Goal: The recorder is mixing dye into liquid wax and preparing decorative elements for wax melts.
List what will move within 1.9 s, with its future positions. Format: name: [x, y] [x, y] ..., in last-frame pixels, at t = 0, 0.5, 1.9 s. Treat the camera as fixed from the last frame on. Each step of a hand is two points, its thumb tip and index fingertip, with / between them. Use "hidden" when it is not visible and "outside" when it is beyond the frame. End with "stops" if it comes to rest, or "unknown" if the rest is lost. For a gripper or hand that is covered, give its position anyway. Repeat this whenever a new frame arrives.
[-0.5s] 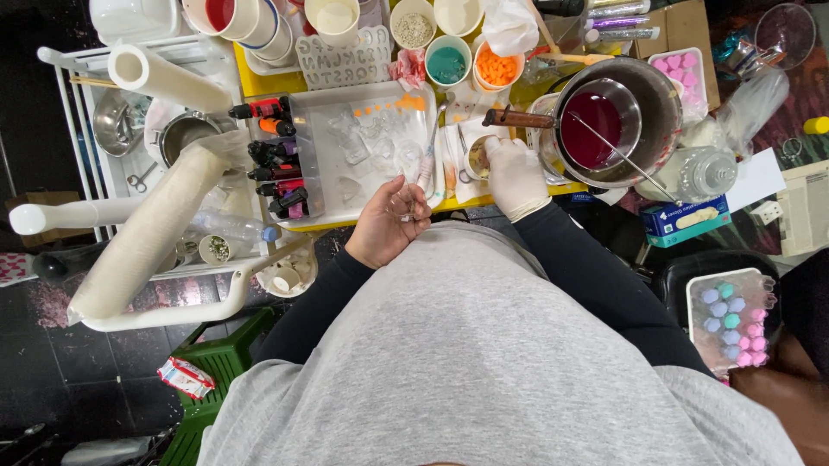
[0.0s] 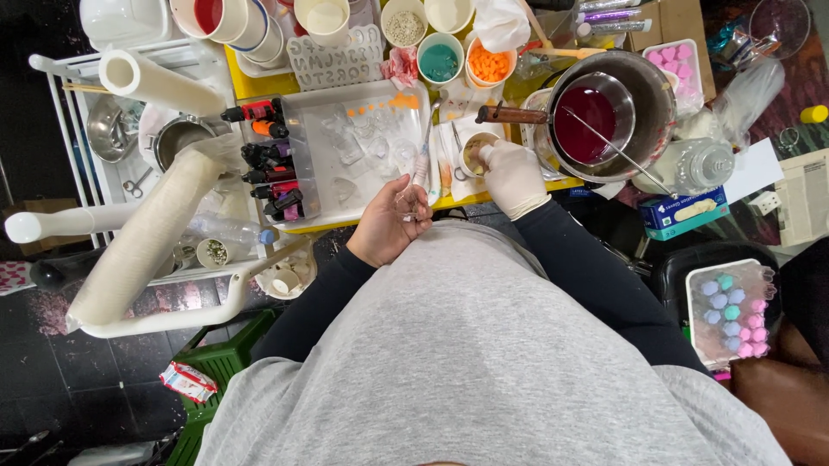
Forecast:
small clear plastic mold: [407, 211] [408, 209] [456, 194]
left hand: [404, 176]/[418, 202] [406, 176]/[422, 201] [453, 196]/[458, 199]
right hand: [489, 165]/[479, 153] [490, 163]/[476, 147] [465, 201]/[471, 186]

